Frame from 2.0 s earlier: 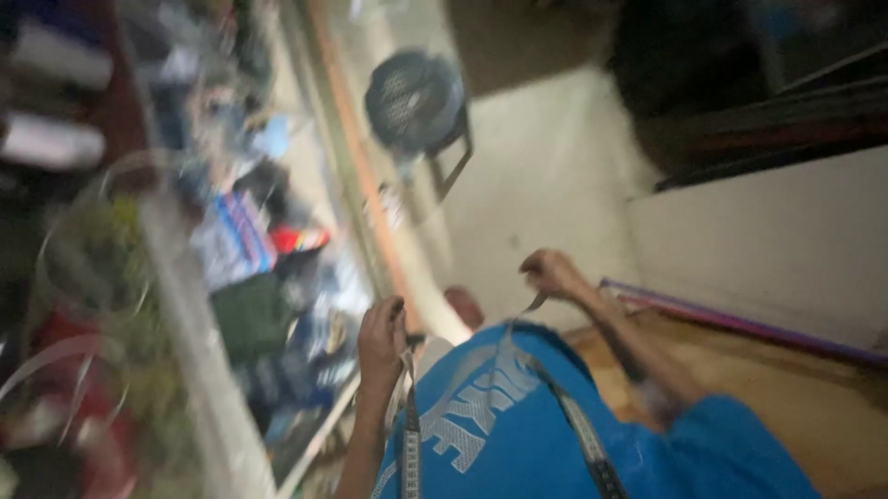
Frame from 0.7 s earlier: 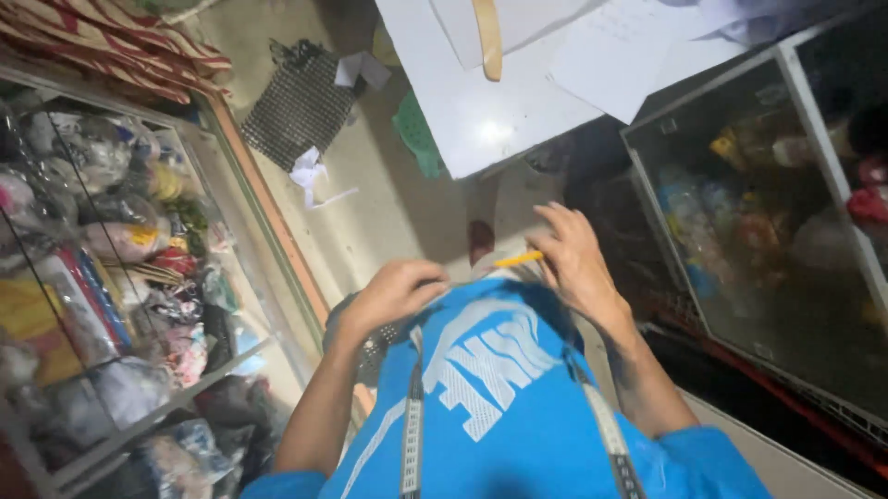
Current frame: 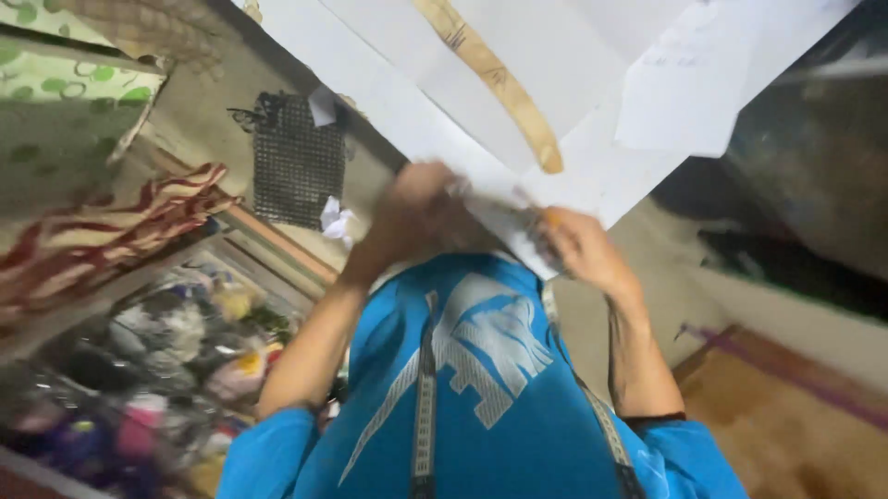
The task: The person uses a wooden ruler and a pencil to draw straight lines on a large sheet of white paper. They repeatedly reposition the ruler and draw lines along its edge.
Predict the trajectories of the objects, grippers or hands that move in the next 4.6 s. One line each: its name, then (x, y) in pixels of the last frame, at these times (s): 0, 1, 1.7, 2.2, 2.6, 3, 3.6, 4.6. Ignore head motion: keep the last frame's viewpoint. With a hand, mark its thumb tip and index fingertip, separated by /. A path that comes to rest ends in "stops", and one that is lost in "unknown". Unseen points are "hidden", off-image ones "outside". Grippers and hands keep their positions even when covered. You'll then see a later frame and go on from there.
curved tan wooden ruler: (465, 46) (401, 24) (389, 38) (378, 22) (392, 34) (389, 48) (396, 69) (397, 85)
yellow pencil: (541, 213) (517, 77) (517, 66) (469, 129) (463, 108) (462, 123) (479, 151) (475, 161)
tailor's measuring tape: (544, 263) (498, 136) (472, 122) (447, 149) (440, 130) (443, 141) (463, 167) (461, 170)
left hand: (459, 205)/(455, 185) (447, 66)/(435, 6) (408, 83)/(431, 26) (411, 81)/(429, 33) outside outside outside outside
right hand: (547, 229)/(536, 223) (523, 110)/(527, 127) (490, 106)/(508, 110) (463, 157)/(485, 119) (469, 152)/(488, 99) (474, 161)/(487, 115) (494, 189)/(502, 144) (498, 203)/(499, 154)

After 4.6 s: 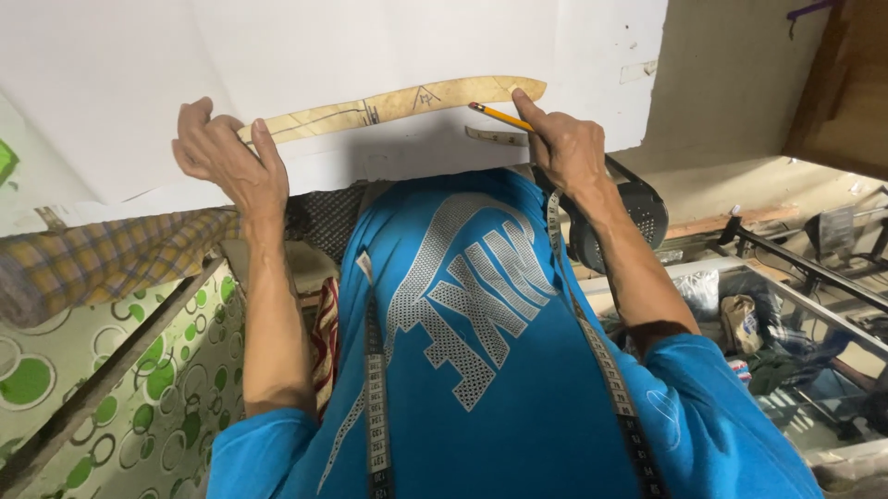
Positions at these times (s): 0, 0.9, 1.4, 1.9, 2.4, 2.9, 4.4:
curved tan wooden ruler: (369, 109) (353, 115) (361, 112) (366, 113) (365, 115) (356, 118) (316, 126)
left hand: (249, 122)/(244, 129) (246, 119)/(230, 135) (257, 117)/(231, 132) (260, 111)/(233, 132) (260, 110)/(231, 131) (253, 118)/(226, 131) (277, 140)/(237, 121)

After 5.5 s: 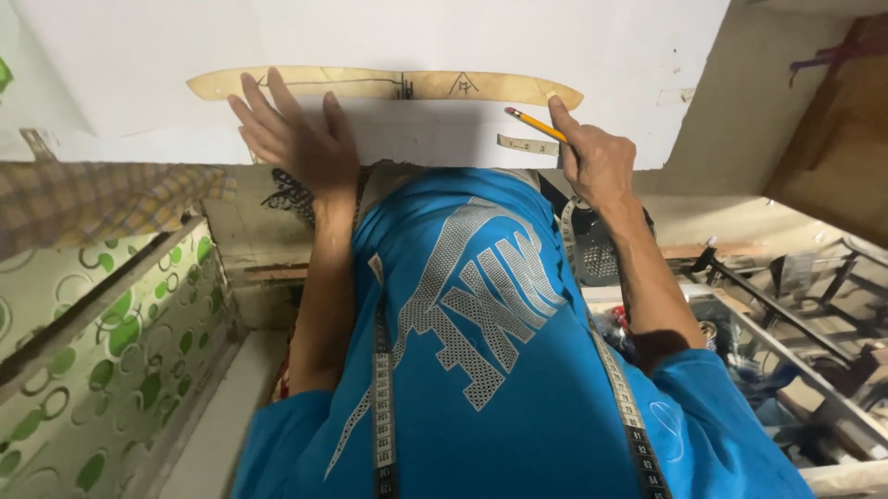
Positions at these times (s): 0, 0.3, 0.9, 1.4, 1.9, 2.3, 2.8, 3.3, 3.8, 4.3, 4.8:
curved tan wooden ruler: (395, 85) (399, 90) (419, 91) (494, 100) stops
yellow pencil: (538, 125) (539, 126) (535, 130) (661, 114) (656, 52) (566, 62) (510, 71) (607, 76) (604, 89) (580, 71) (593, 69)
tailor's measuring tape: (530, 144) (531, 146) (540, 169) (640, 160) (609, 90) (561, 98) (522, 98) (575, 104) (567, 106) (558, 98) (563, 96)
left hand: (325, 94)/(271, 75) (385, 121)/(370, 92) (514, 97)/(461, 90) (528, 94)/(465, 84) (526, 96)/(463, 88) (523, 93)/(465, 88) (524, 98)/(474, 82) (524, 96)/(471, 85) (525, 95)/(472, 84) stops
right hand: (582, 141)/(556, 103) (588, 150)/(556, 104) (560, 151)/(553, 105) (659, 150)/(647, 158) (629, 82)/(611, 78) (564, 85)/(550, 90) (526, 87)/(518, 99) (610, 106)/(599, 92) (598, 125)/(612, 129) (591, 93)/(611, 110) (600, 98)/(619, 110)

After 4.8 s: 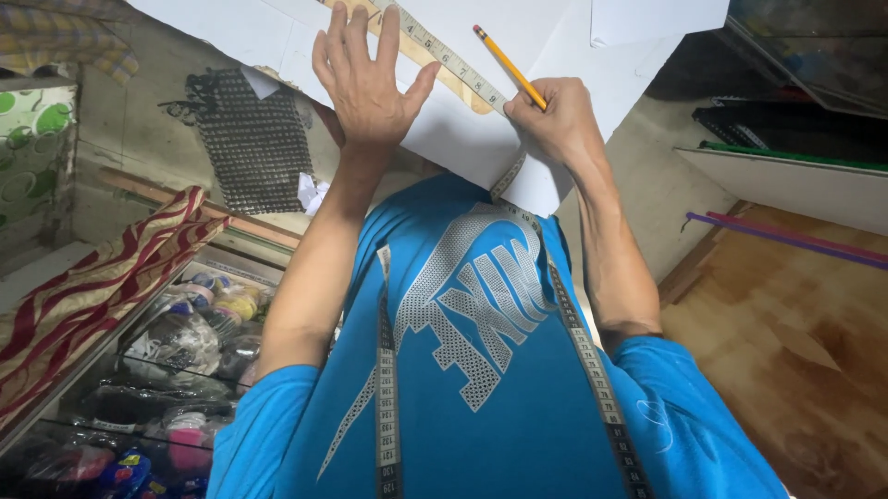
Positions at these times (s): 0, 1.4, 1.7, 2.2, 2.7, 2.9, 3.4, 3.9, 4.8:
tailor's measuring tape: (475, 82) (466, 89) (466, 89) (464, 86) (451, 82) (448, 79) (461, 83) (462, 85) (457, 76)
left hand: (436, 58)/(392, 11) (429, 52)/(389, 11) (428, 53)/(388, 9) (429, 55)/(384, 7) (429, 54)/(383, 14) (429, 54)/(383, 12) (437, 60)/(368, 1) (432, 56)/outside (435, 54)/outside
right hand: (508, 103)/(521, 122) (494, 113)/(514, 134) (494, 112)/(517, 131) (493, 111)/(520, 123) (494, 117)/(516, 124) (495, 117)/(518, 124) (495, 114)/(519, 123) (502, 114)/(519, 130) (506, 112)/(522, 123)

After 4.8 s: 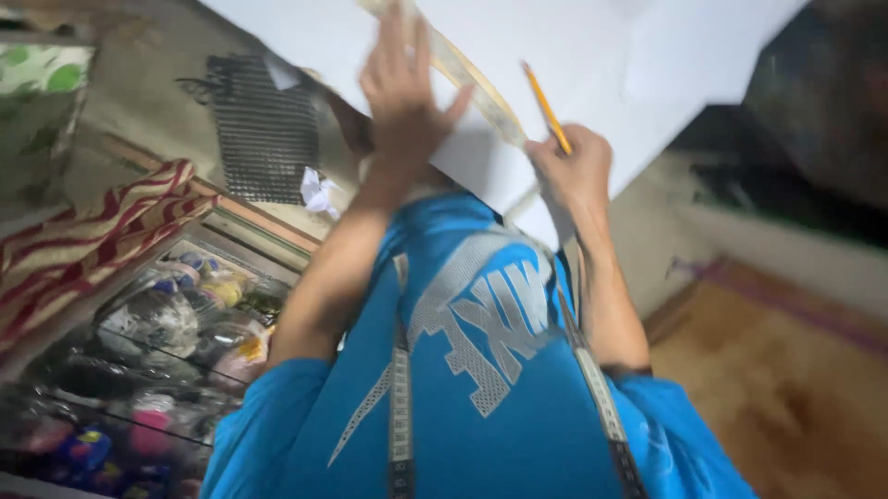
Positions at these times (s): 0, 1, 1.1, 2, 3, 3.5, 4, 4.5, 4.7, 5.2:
yellow pencil: (547, 108) outside outside outside (580, 160) (643, 47) outside outside outside (563, 61)
tailor's measuring tape: (493, 107) (473, 107) (472, 104) (487, 112) (516, 135) (492, 110) (492, 131) (488, 128) (488, 128) (492, 105)
left hand: (474, 84)/(422, 20) (469, 84)/(412, 19) (469, 83)/(412, 17) (471, 88)/(420, 22) (486, 90)/(419, 12) (477, 84)/(413, 22) (448, 88)/(416, 30) (448, 87)/(421, 35) (447, 87)/(420, 32) (463, 87)/(418, 24)
right hand: (533, 147)/(547, 160) outside outside outside (563, 186)/(565, 193) (594, 44)/(582, 71) outside/(380, 10) outside/(370, 8) outside/(379, 0) (530, 77)/(538, 73)

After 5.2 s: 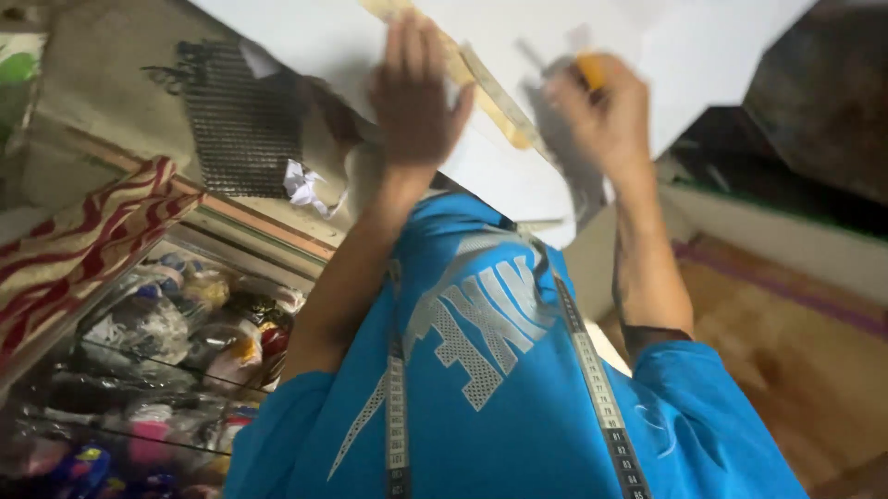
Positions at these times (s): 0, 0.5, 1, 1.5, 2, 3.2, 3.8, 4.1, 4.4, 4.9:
yellow pencil: (586, 67) (676, 191) (523, 38) (472, 22) (525, 80) (564, 177) (595, 171) (578, 179) (560, 173) (567, 177)
tailor's measuring tape: (511, 111) (571, 196) (556, 251) stops
left hand: (473, 87)/(430, 24) (482, 86)/(436, 29) (487, 97)/(432, 24) (494, 106)/(429, 30) (501, 113)/(433, 25) (509, 111)/(441, 33) (508, 115)/(439, 33) (507, 112)/(441, 29) (508, 112)/(439, 27) (496, 77)/(432, 20)
right hand: (551, 83)/(558, 78) (648, 199)/(656, 212) (491, 26)/(486, 12) (445, 20)/(438, 21) (500, 78)/(499, 76) (539, 166)/(535, 165) (575, 163)/(572, 167) (555, 169)/(548, 171) (542, 158)/(532, 157) (544, 160)/(540, 167)

